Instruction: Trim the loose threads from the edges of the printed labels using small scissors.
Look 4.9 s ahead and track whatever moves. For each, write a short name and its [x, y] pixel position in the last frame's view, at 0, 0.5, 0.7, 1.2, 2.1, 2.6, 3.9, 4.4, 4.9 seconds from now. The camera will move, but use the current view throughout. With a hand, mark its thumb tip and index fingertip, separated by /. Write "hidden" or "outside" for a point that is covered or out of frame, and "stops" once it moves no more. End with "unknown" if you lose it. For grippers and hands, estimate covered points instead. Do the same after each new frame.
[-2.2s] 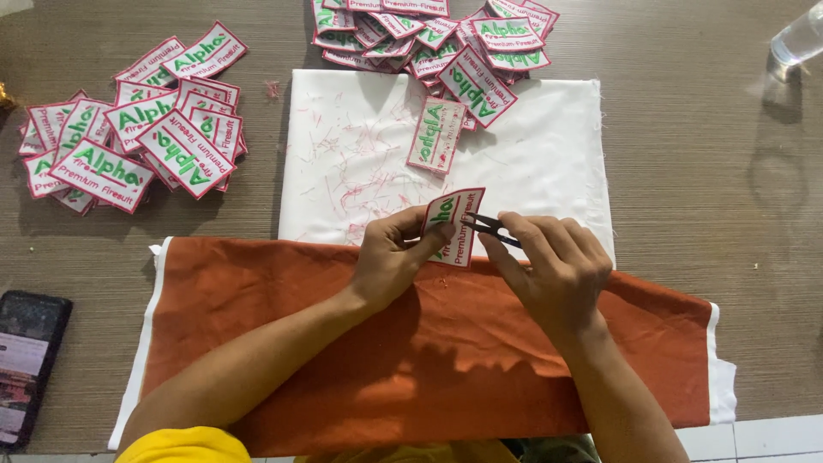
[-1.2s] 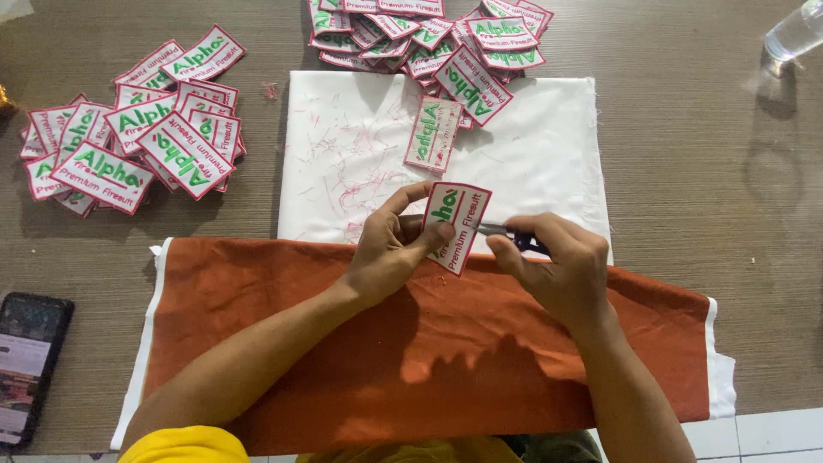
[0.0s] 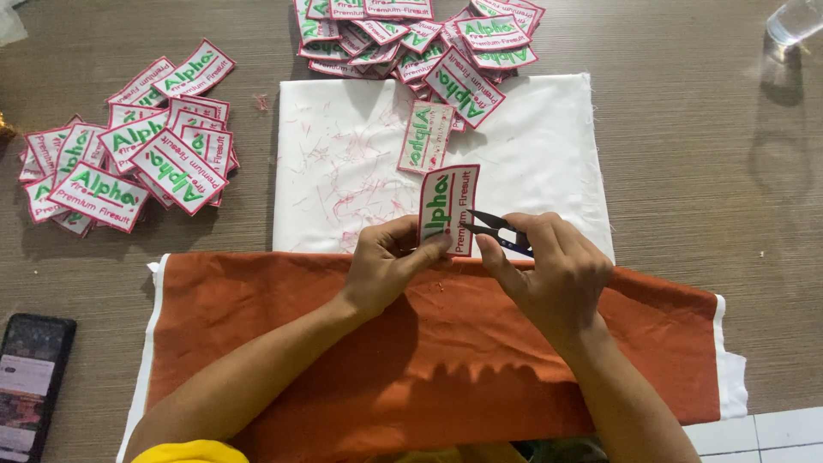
small black thread snips: [502, 231] [494, 235] [496, 235] [493, 243] [524, 232] [494, 234] [494, 235] [496, 240] [496, 242]
right hand: [478, 235]/[506, 218] [472, 237]/[499, 221] [476, 238]/[501, 221] [472, 245]/[494, 230] [501, 220]/[500, 229] [472, 235]/[504, 223] [472, 234]/[499, 224] [473, 239]/[497, 228] [473, 244]/[498, 233]

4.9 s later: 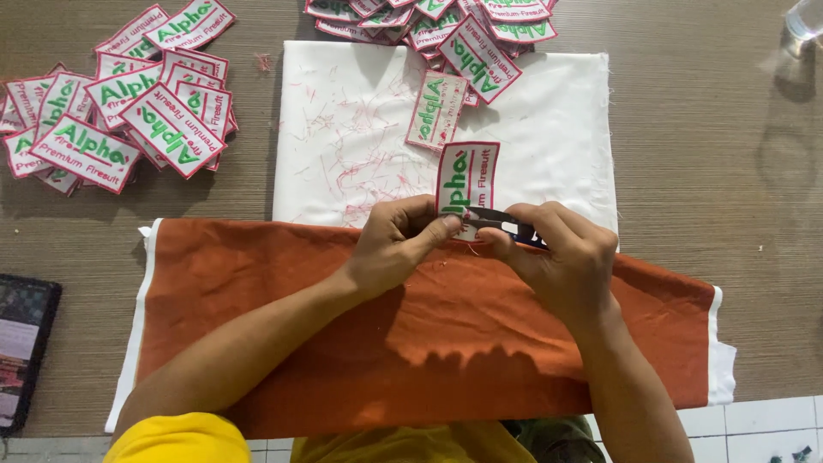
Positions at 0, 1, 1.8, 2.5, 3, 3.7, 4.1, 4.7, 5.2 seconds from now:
small black thread snips: [508, 225] [549, 228] [517, 225] [522, 221] [536, 198] [540, 215] [528, 207] [523, 169] [550, 158]
Alpha label with red border: [467, 190] [491, 234] [477, 243] [463, 200] [465, 189] [459, 214] [317, 117] [269, 137] [269, 137]
Alpha label with red border: [436, 109] [436, 109] [436, 109] [436, 109] [436, 109] [436, 109] [436, 109] [436, 109] [492, 91]
left hand: [465, 212]/[473, 211] [443, 202]/[451, 192] [465, 214]/[474, 200] [439, 182]/[445, 173] [442, 190]/[440, 169] [440, 182]/[447, 188] [299, 113]/[315, 83] [485, 162]/[419, 118] [498, 128]/[508, 114]
right hand: [484, 226]/[511, 216] [522, 208]/[516, 215] [489, 214]/[511, 218] [501, 225]/[495, 238] [505, 196]/[499, 210] [493, 217]/[500, 208] [506, 200]/[504, 201] [508, 161]/[513, 194] [527, 147]/[524, 141]

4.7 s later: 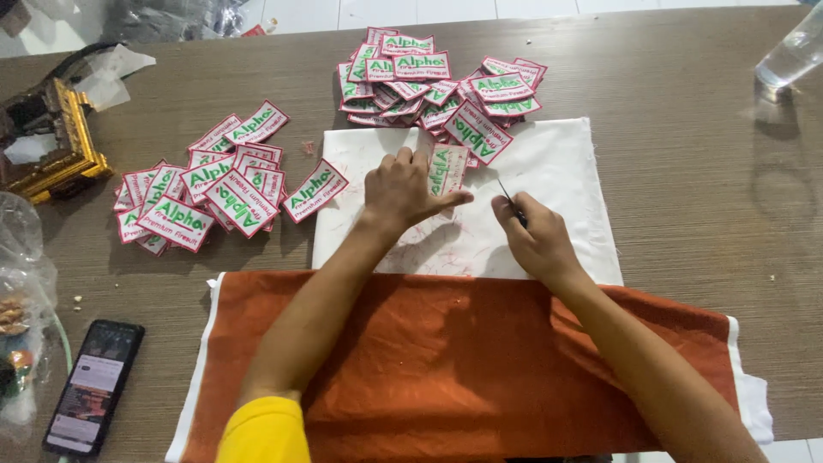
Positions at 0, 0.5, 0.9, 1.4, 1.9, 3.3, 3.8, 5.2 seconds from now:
small black thread snips: [513, 205] [530, 191] [581, 167] [519, 189] [552, 187] [519, 203] [516, 200] [530, 200]
Alpha label with red border: [446, 174] [476, 143] [477, 170] [475, 181] [486, 192] [485, 192] [490, 200] [492, 202]
left hand: [476, 198]/[421, 169] [482, 170]/[489, 158] [480, 178]/[478, 176] [484, 194]/[479, 183] [465, 189]/[467, 171] [473, 187]/[470, 154] [476, 195]/[472, 156] [480, 195]/[475, 155]
right hand: [498, 198]/[508, 227] [507, 183]/[508, 180] [559, 154]/[547, 164] [490, 190]/[494, 188] [550, 189]/[555, 182] [500, 195]/[523, 197] stops

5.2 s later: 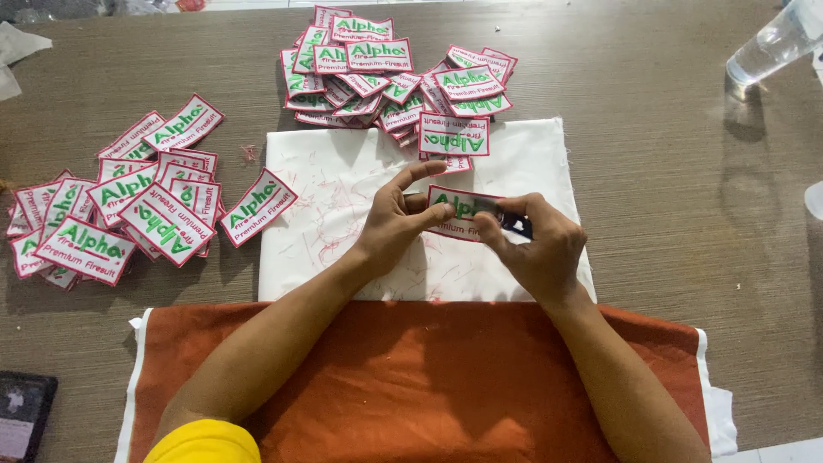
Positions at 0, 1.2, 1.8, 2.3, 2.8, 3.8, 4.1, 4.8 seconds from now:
small black thread snips: [508, 217] [515, 216] [495, 216] [505, 222] [495, 225] [510, 224] [540, 213] [486, 222]
Alpha label with red border: [465, 213] [466, 219] [461, 212] [467, 229] [461, 222] [464, 232] [469, 225] [462, 208]
left hand: [453, 211]/[446, 164] [450, 213]/[457, 188] [442, 209]/[448, 175] [453, 223]/[460, 188] [449, 216]/[451, 181] [453, 224]/[453, 177] [450, 221]/[452, 195] [443, 214]/[434, 202]
right hand: [475, 216]/[501, 207] [484, 229]/[498, 209] [471, 215]/[497, 207] [475, 208]/[486, 211] [472, 221]/[499, 219] [485, 217]/[505, 218] [516, 198]/[528, 207] [463, 221]/[490, 213]

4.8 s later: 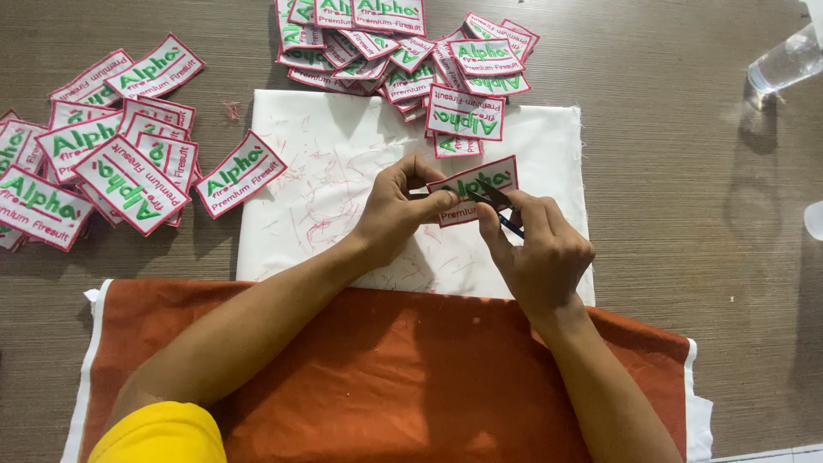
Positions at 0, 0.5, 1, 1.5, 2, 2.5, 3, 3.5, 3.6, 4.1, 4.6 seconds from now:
small black thread snips: [503, 208] [527, 215] [500, 208] [510, 213] [516, 214] [505, 199] [506, 197] [515, 204] [531, 201] [510, 205] [508, 212]
Alpha label with red border: [475, 190] [477, 192] [473, 189] [479, 189] [483, 188] [482, 174] [485, 173] [494, 177] [496, 181] [490, 186] [489, 191]
left hand: [454, 195]/[445, 181] [454, 196]/[443, 185] [458, 195]/[444, 165] [462, 194]/[441, 159] [460, 193]/[439, 159] [455, 178]/[449, 136] [459, 181]/[449, 137] [465, 185]/[453, 135] [467, 187]/[455, 139] [463, 183]/[465, 163] [456, 186]/[458, 160]
right hand: [480, 205]/[508, 199] [506, 197]/[511, 201] [473, 205]/[499, 203] [481, 202]/[507, 209] [480, 201]/[504, 208] [486, 197]/[514, 194] [487, 194]/[516, 189] [489, 196]/[513, 196] [510, 189]/[522, 195] [485, 200]/[516, 202] [482, 205]/[506, 214]

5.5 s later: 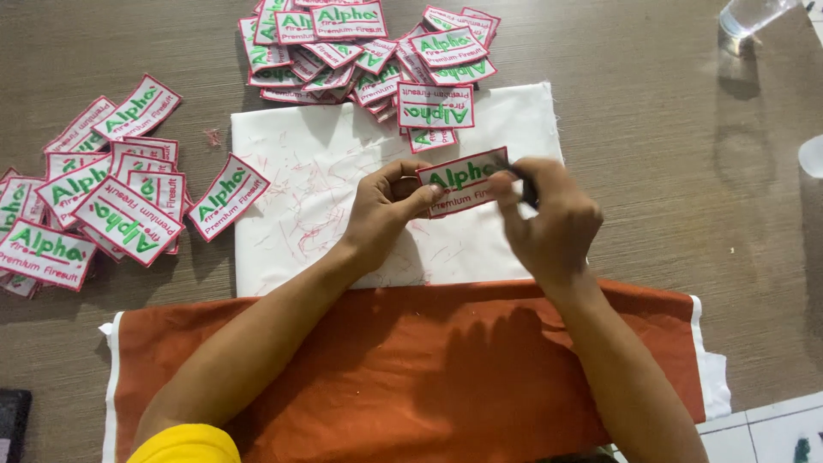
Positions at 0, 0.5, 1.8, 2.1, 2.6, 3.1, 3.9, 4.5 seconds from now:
small black thread snips: [522, 183] [482, 193] [517, 212] [498, 193] [487, 196] [545, 166] [551, 168] [552, 167]
left hand: [440, 187]/[437, 168] [440, 183]/[436, 162] [438, 178]/[437, 156] [442, 175]/[437, 154] [446, 178]/[442, 155] [449, 184]/[449, 166] [450, 201]/[440, 140] [440, 176]/[446, 166]
right hand: [493, 178]/[515, 174] [461, 189]/[494, 182] [491, 235]/[499, 203] [473, 189]/[496, 184] [463, 197]/[493, 191] [468, 197]/[527, 164] [482, 180]/[521, 181] [489, 175]/[525, 179]

